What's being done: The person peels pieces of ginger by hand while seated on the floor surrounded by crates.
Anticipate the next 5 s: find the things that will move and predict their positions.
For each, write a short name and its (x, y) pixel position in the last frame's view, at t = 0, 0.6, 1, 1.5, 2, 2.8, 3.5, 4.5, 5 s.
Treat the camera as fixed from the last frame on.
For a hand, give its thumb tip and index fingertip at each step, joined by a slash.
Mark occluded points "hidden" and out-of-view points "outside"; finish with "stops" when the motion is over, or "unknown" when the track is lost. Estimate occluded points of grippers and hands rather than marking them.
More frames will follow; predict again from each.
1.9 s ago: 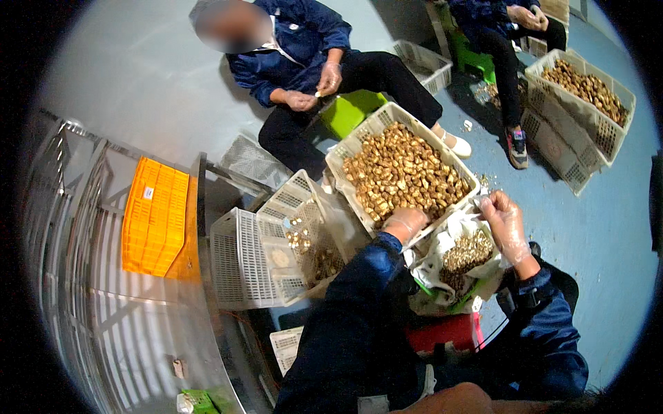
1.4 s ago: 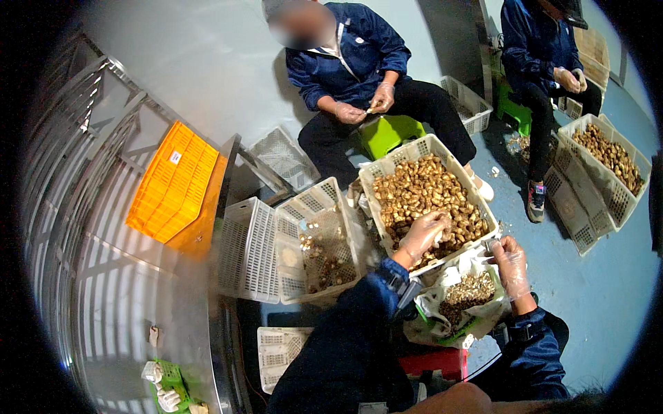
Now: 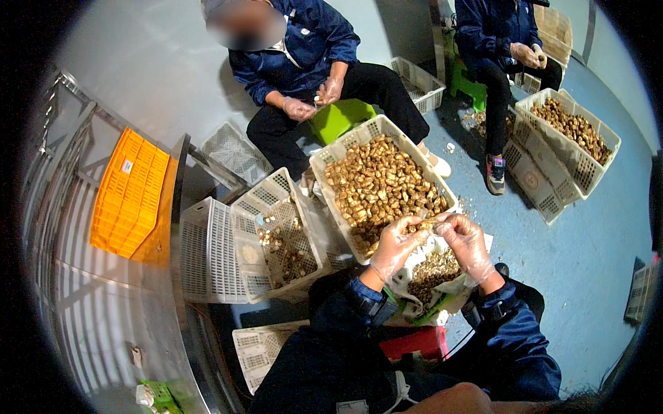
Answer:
small metal peeling knife: (433, 221) (439, 217) (432, 222) (435, 217) (435, 221) (441, 217) (450, 213) (451, 213) (447, 221)
handful of ginger pieces: (421, 226) (422, 227) (424, 228) (422, 225) (424, 229) (423, 243) (398, 234) hidden hidden
left hand: (425, 234)/(422, 223) (421, 229)/(423, 221) (420, 225)/(427, 224) (424, 229)/(425, 218) (425, 230)/(432, 227) (416, 222)/(431, 233) (388, 209)/(401, 215) (360, 234)/(360, 232) (375, 218)/(372, 217)
right hand: (441, 227)/(446, 234) (443, 227)/(447, 232) (442, 228)/(444, 234) (442, 225)/(444, 230) (444, 225)/(447, 232) (445, 224)/(445, 229) (457, 214)/(457, 222) (455, 216)/(457, 226) (450, 223)/(454, 231)

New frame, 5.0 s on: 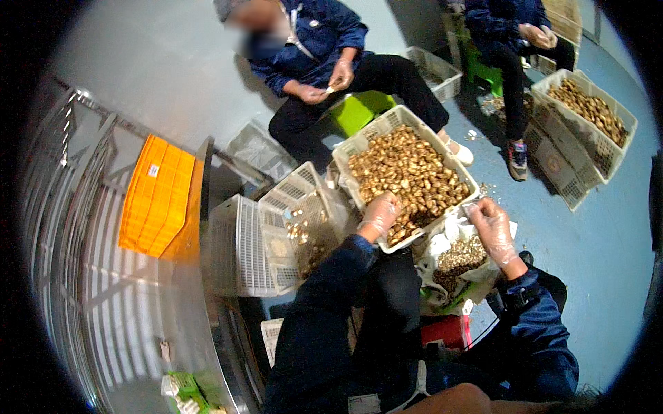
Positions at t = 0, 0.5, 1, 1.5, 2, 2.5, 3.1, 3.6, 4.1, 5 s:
small metal peeling knife: (467, 207) (474, 196) (473, 200) (464, 204) (463, 205) (463, 208) (462, 204) (475, 196) (471, 200) (462, 205)
handful of ginger pieces: (393, 207) (453, 200) (455, 211) (453, 211) (451, 212) (451, 219) (446, 219) (403, 203) (393, 198) (445, 205)
left hand: (398, 206)/(395, 206) (452, 210)/(449, 197) (452, 213)/(455, 207) (447, 209)/(451, 203) (449, 214)/(451, 203) (445, 206)/(456, 206) (441, 204)/(447, 216) (395, 181)/(407, 189) (401, 205)/(400, 191) (443, 212)/(442, 198)

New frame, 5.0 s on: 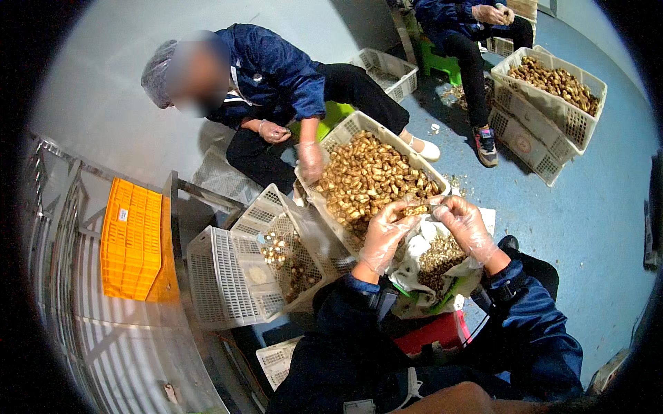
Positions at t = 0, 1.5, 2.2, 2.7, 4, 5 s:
left hand: (413, 219)/(410, 204) (408, 215)/(419, 206) (421, 224)/(417, 209) (419, 226)/(420, 216) (418, 213)/(415, 201) (420, 222)/(420, 212)

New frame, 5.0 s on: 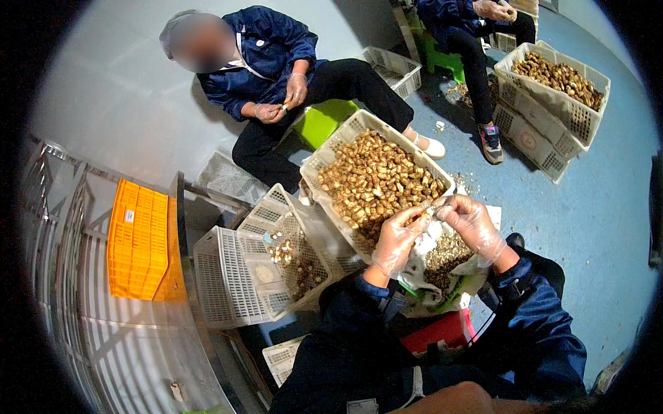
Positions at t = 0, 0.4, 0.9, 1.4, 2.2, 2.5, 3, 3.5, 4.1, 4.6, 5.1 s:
small metal peeling knife: (436, 208) (435, 208) (437, 206) (445, 202) (438, 207) (435, 207) (439, 206) (438, 205) (453, 192) (459, 189) (446, 196)
handful of ginger pieces: (423, 217) (422, 222) (422, 224) (426, 219) (421, 230) (424, 218) (424, 220) (421, 227) (402, 223) (393, 201) (409, 202)
left hand: (425, 221)/(424, 210) (421, 218)/(426, 209) (416, 213)/(424, 209) (427, 221)/(426, 208) (420, 213)/(430, 218) (426, 217)/(427, 207) (427, 221)/(425, 208) (421, 217)/(431, 212) (397, 200)/(409, 195) (403, 199)/(395, 191) (415, 188)/(414, 174)
right hand: (442, 211)/(449, 217) (442, 212)/(447, 218) (443, 213)/(450, 218) (444, 210)/(450, 216) (443, 213)/(445, 216) (442, 211)/(448, 216) (444, 210)/(450, 218) (444, 210)/(448, 216) (455, 198)/(457, 205) (461, 191)/(465, 201) (448, 204)/(453, 210)

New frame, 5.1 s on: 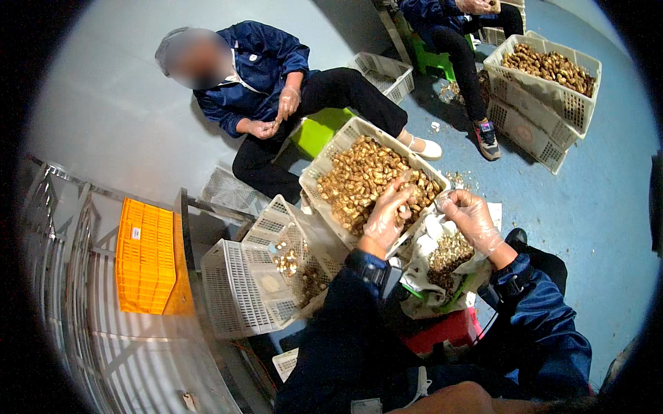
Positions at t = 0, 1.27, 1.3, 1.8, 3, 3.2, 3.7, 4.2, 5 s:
handful of ginger pieces: (405, 205) (418, 223) (418, 224) (419, 225) (420, 223) (422, 222) (423, 224) (420, 223) (421, 228)
left hand: (409, 191)/(409, 178) (414, 211)/(421, 201) (413, 210)/(420, 200) (417, 212)/(424, 201) (422, 218)/(423, 209) (419, 215)/(422, 207) (421, 216)/(425, 209) (416, 213)/(420, 202) (414, 211)/(429, 210)

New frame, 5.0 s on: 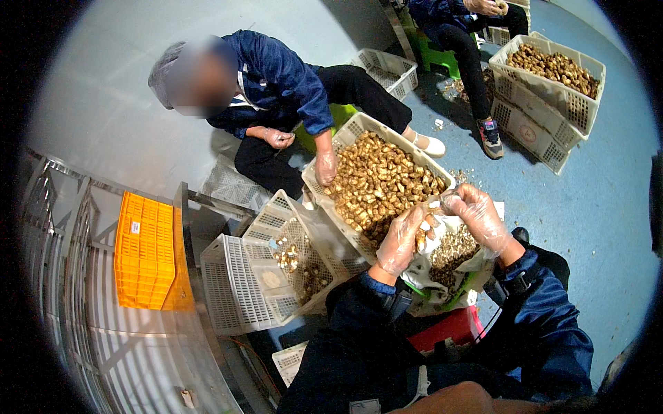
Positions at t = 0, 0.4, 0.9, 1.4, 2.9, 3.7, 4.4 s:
small metal peeling knife: (440, 198) (436, 207) (453, 188) (450, 192) (438, 199) (437, 203) (441, 196)
handful of ginger pieces: (426, 225) (424, 225) (294, 230) hidden hidden hidden hidden
left hand: (419, 207)/(434, 206) (413, 201)/(429, 212) (286, 229)/(295, 225) (350, 227)/(351, 218) (424, 213)/(419, 202) (414, 205)/(421, 201) (415, 205)/(425, 203)
right hand: (447, 204)/(455, 212) (443, 208)/(448, 212) (457, 192)/(461, 201) (452, 197)/(456, 206) (445, 201)/(454, 210) stops

